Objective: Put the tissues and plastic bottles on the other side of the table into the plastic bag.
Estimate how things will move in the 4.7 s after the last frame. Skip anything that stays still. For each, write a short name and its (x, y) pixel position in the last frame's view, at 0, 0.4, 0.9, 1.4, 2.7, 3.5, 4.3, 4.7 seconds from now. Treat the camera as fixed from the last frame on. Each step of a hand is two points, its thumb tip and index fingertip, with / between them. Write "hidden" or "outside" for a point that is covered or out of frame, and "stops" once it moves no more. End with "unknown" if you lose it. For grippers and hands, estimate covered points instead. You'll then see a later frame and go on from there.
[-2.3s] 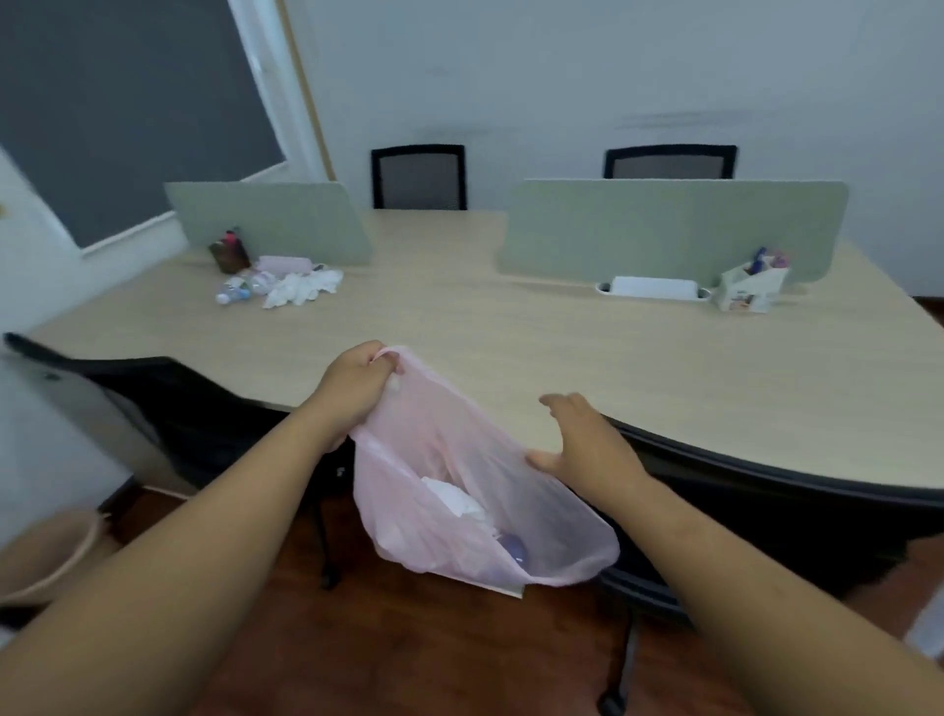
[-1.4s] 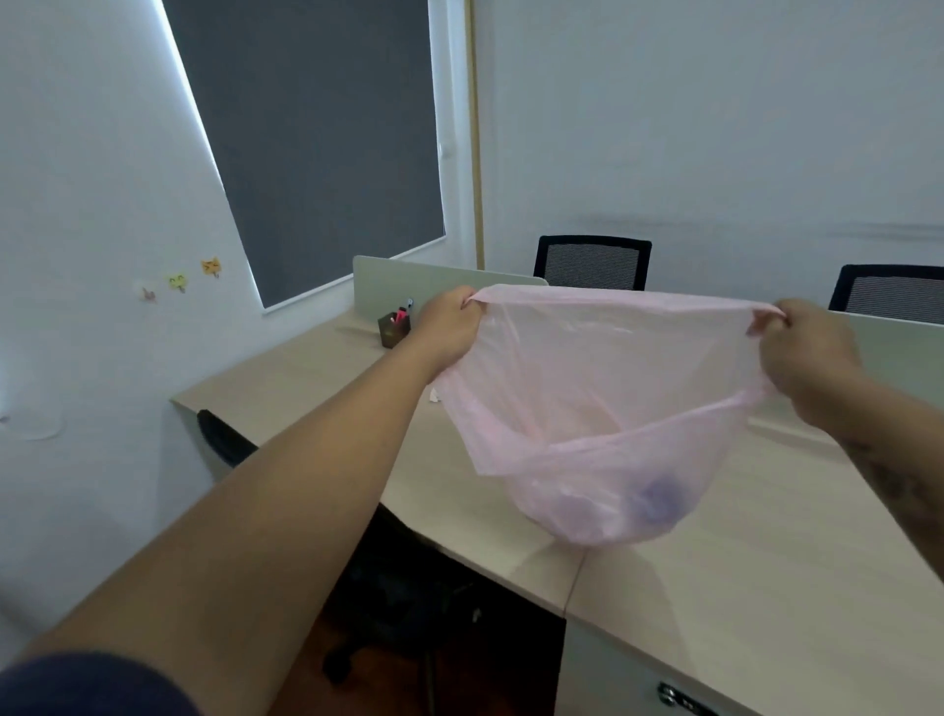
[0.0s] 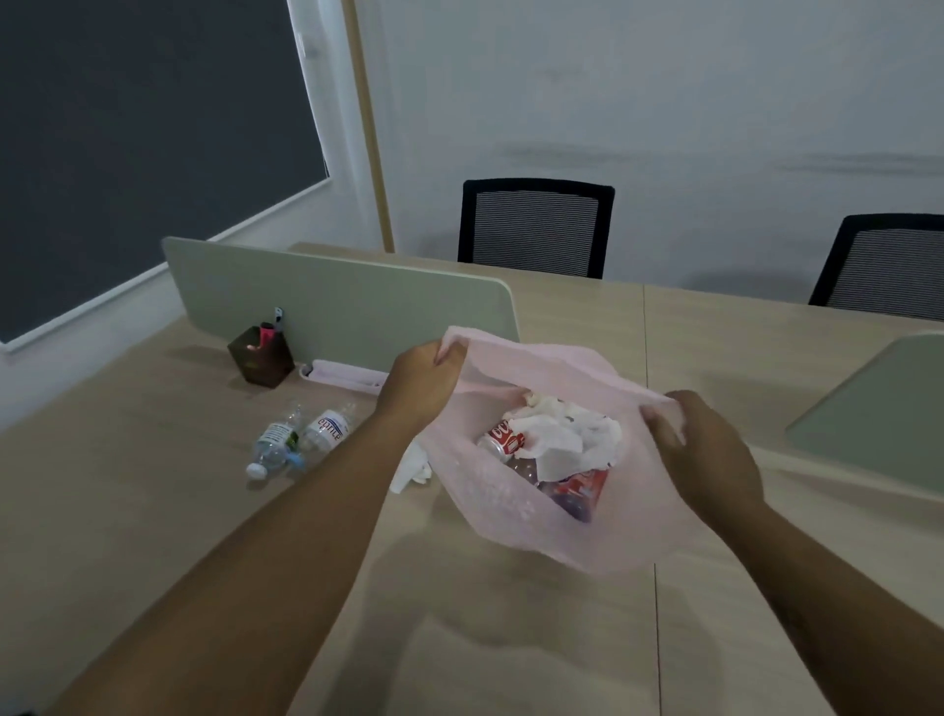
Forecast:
pink plastic bag: (561, 458) (532, 453) (504, 437) (516, 452) (511, 428) (519, 428) (570, 411) (548, 432)
bunch of crumpled white tissues: (411, 468) (411, 468) (411, 468) (376, 459) (527, 413) (529, 455) stops
single white tissue: hidden hidden hidden hidden (391, 425) (391, 425) (391, 425) (412, 422)
left hand: (460, 338)/(451, 376) (434, 343)/(438, 365) (379, 371)/(387, 387) (404, 463)/(396, 442) (539, 408)/(547, 410) (436, 407)/(429, 404) (518, 394)/(527, 410) (459, 429)/(436, 403)
right hand: (647, 410)/(662, 409) (558, 395)/(586, 358) (568, 334)/(570, 346) (553, 350)/(554, 358) (565, 334)/(562, 345) (572, 337)/(574, 351) (637, 337)/(632, 349) (621, 364)/(615, 378)

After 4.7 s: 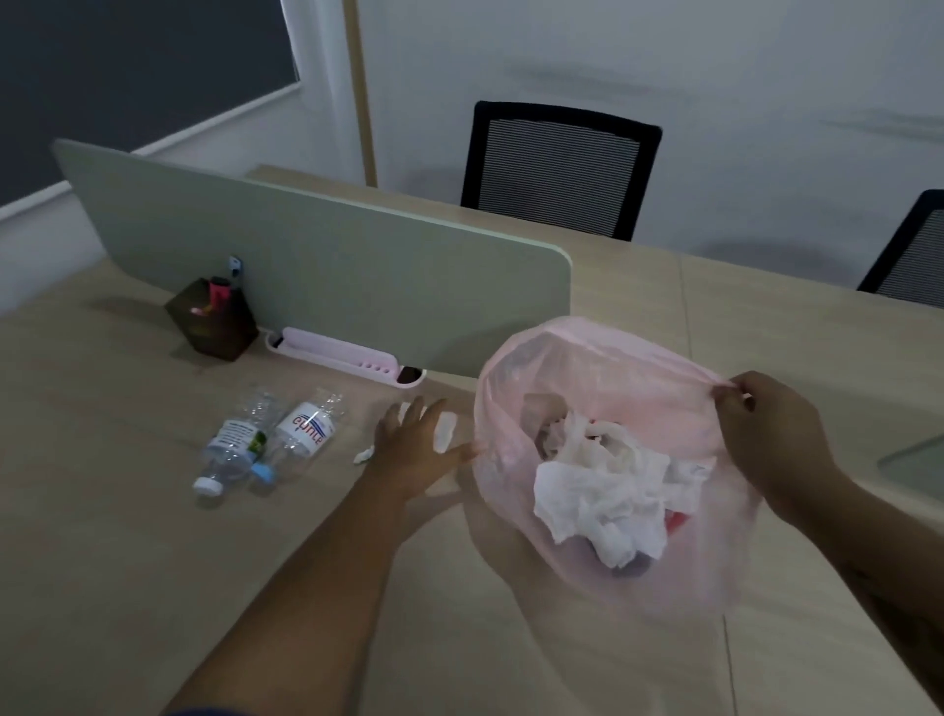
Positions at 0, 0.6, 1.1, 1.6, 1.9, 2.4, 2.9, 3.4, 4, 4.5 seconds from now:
pink plastic bag: (612, 465) (581, 468) (598, 463) (555, 486) (551, 476) (592, 471) (601, 474) (585, 481) (557, 467) (565, 479)
single white tissue: (420, 431) (412, 429) (613, 469) (583, 474) (583, 474) (583, 474) hidden hidden hidden hidden
clear bottle with blue cap and white label: (302, 431) (302, 431) (302, 431) (302, 431) (302, 434) (433, 457) (551, 444) (541, 434) stops
clear bottle with white cap and green label: (236, 443) (236, 443) (236, 443) (236, 443) (236, 443) (236, 443) (236, 443) (236, 443) (241, 429) (331, 470)
left hand: (482, 443)/(447, 400) (413, 434)/(411, 430) (617, 522)/(590, 430) (337, 465)/(312, 437) (310, 465)/(282, 429) (427, 498)/(415, 447) (560, 482)/(548, 436) (453, 472)/(440, 446) (245, 482)/(251, 432) (316, 524)/(324, 467)
right hand: (730, 386)/(715, 403) (673, 385)/(663, 402) (717, 378)/(700, 395) (602, 382)/(588, 400) (611, 374)/(600, 393) (689, 391)/(675, 411) (730, 386)/(712, 410) (687, 380)/(673, 398) (586, 375)/(583, 398) (647, 381)/(637, 401)

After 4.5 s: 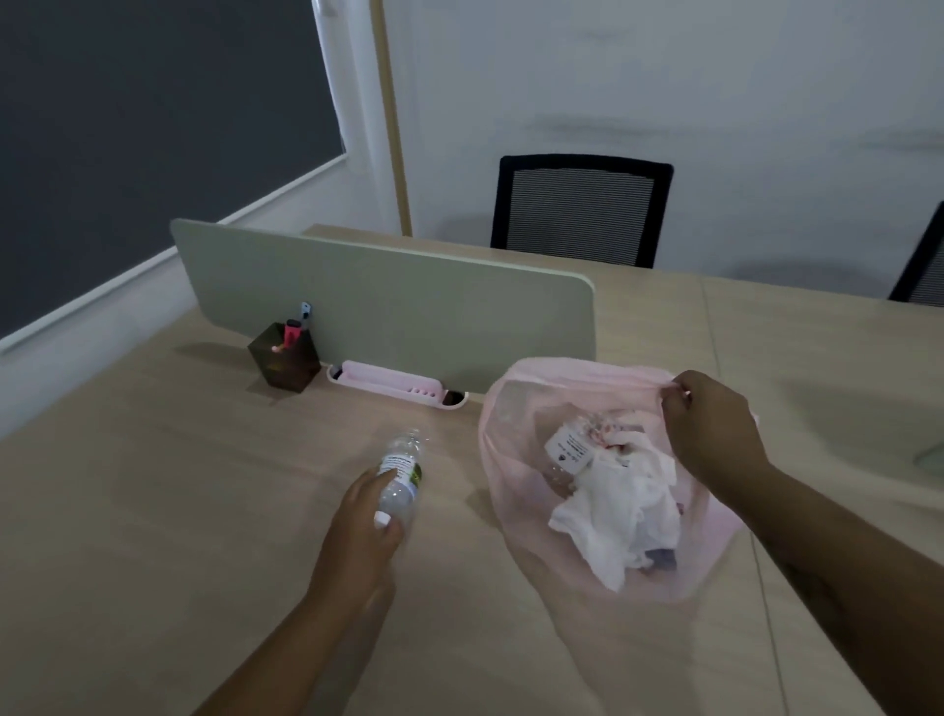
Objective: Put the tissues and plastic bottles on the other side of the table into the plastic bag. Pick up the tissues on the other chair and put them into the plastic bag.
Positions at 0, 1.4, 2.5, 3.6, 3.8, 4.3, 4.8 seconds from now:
pink plastic bag: (608, 475) (677, 489) outside outside outside outside outside
clear bottle with white cap and green label: (398, 475) (667, 505) hidden hidden hidden hidden hidden
left hand: (388, 523)/(393, 472) (509, 416)/(529, 412) outside unknown
right hand: (675, 384)/(669, 402) (929, 356)/(916, 388) (943, 555)/(867, 577) outside outside/(536, 710) outside outside

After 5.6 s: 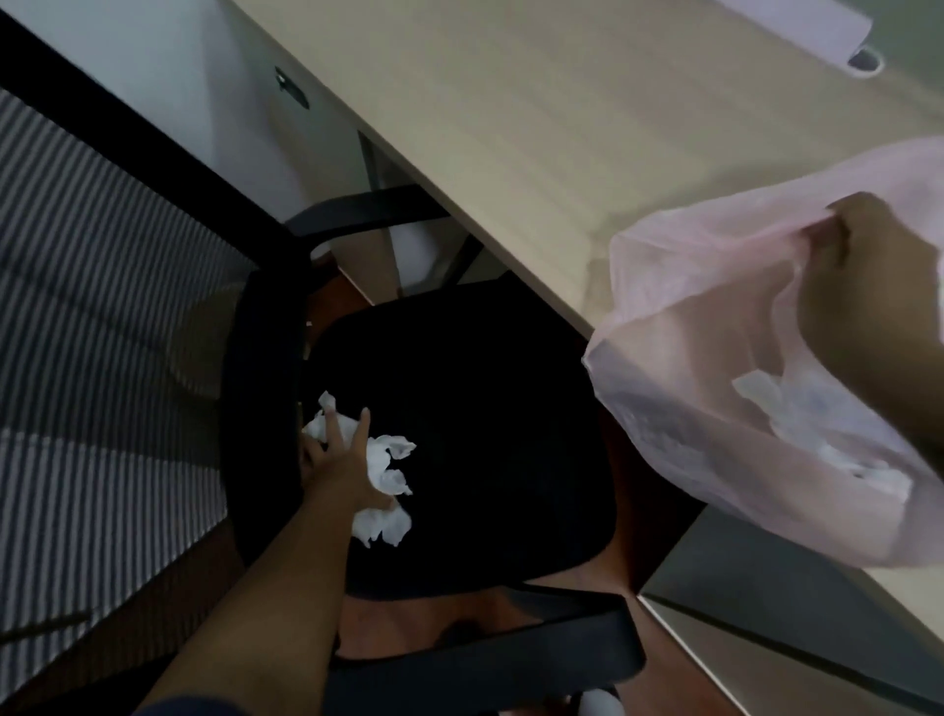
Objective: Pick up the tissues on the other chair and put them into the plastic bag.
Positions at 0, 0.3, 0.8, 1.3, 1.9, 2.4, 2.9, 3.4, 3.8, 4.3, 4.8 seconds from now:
pink plastic bag: (774, 362) (808, 364) (791, 365) (780, 361) outside outside (863, 363) (834, 368) (923, 357) (910, 350) (811, 357)
large wad of white tissues: (369, 465) (373, 458) (376, 437) (398, 442) (657, 323) (739, 331) stops
small crumpled white tissue: (383, 524) (383, 524) (383, 524) (383, 524) (383, 524) (383, 524) (383, 524) (412, 518) (461, 524) (449, 548) (420, 545)
left hand: (405, 501)/(363, 409) (407, 511)/(372, 425) (399, 460)/(388, 441) (397, 449)/(396, 439) (757, 332)/(746, 314) (649, 345)/(632, 345) (429, 522)/(391, 436) (393, 494)/(397, 491) (447, 435)/(448, 441) (419, 488)/(423, 482) (418, 527)/(413, 511)
right hand: (834, 219)/(810, 231) (822, 232)/(804, 244) (817, 238)/(804, 248) (817, 236)/(801, 247) outside outside (841, 272)/(830, 278) (818, 276)/(808, 277) outside/(930, 234) outside/(931, 259) (855, 274)/(829, 280)

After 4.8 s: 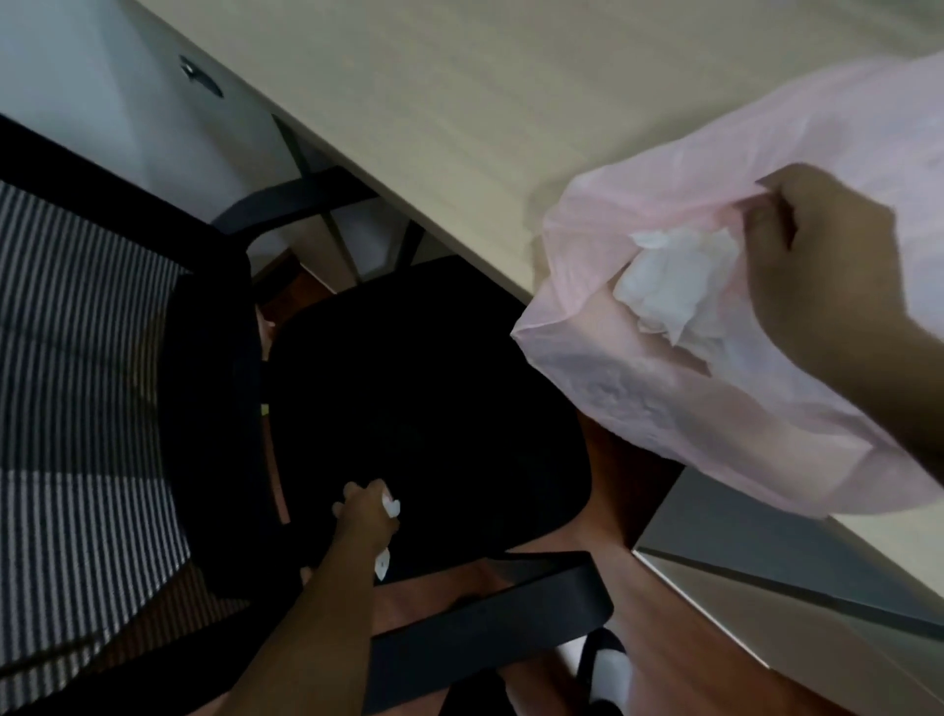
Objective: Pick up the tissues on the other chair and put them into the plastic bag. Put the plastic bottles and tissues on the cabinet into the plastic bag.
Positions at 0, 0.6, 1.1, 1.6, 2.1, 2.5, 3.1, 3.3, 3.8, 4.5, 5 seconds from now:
pink plastic bag: (737, 288) outside outside outside hidden hidden hidden hidden hidden hidden outside
black mesh office chair: (251, 428) (251, 428) (251, 428) (251, 428) (251, 428) (251, 428) (251, 428) (251, 428) (151, 487) (199, 480) (416, 468)
left hand: (393, 513)/(386, 498) (763, 312)/(751, 305) (775, 220)/(722, 203) (618, 78)/(639, 86) unknown
right hand: (768, 195)/(748, 205) outside outside unknown

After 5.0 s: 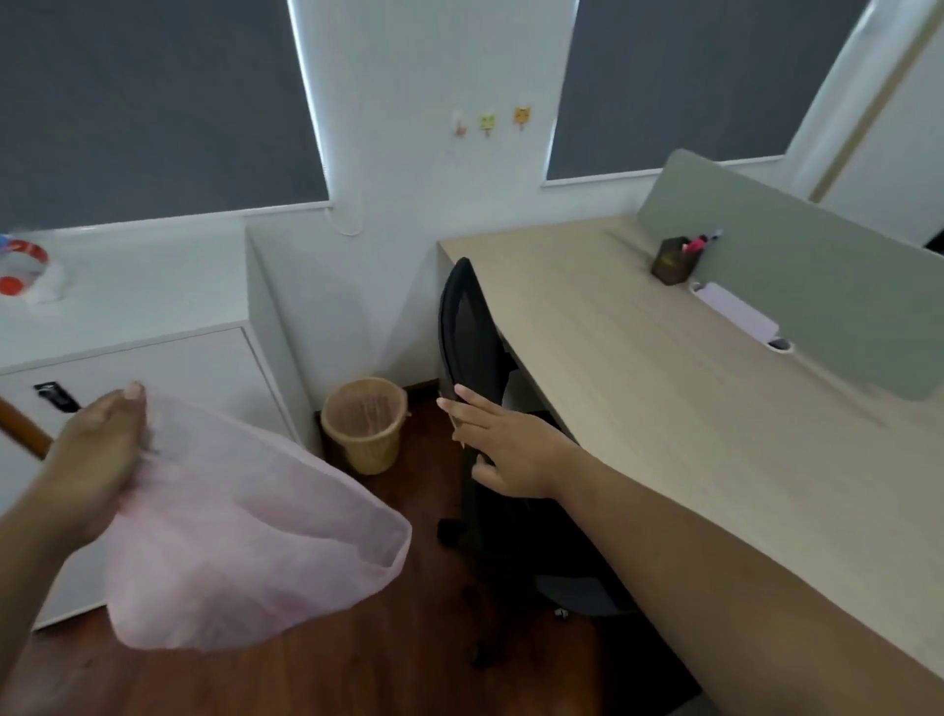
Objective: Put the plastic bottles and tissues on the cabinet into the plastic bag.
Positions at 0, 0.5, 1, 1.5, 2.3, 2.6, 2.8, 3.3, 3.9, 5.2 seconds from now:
pink plastic bag: (243, 531) (295, 522) (325, 487) (152, 445) (2, 104) (63, 111) (61, 156) (77, 194) (85, 204) (96, 208)
black mesh office chair: (494, 443) (536, 465) (567, 478) (567, 478) hidden hidden hidden hidden hidden hidden
Coca-Cola bottle with red cap: (21, 267) (21, 267) (21, 267) (21, 267) (21, 267) (21, 267) (21, 267) (21, 267) (17, 255) (113, 232)
left hand: (129, 380)/(158, 415) (219, 345)/(237, 388) (239, 326)/(249, 369) outside outside outside outside outside (23, 247)/outside outside
right hand: (475, 457)/(452, 433) (581, 470)/(548, 428) (478, 494)/(467, 436) (264, 315)/(266, 331) outside/(142, 3) (140, 21)/(152, 37) (128, 78)/(135, 91) (118, 100)/(139, 115) (115, 116)/(140, 135) (114, 116)/(138, 134)

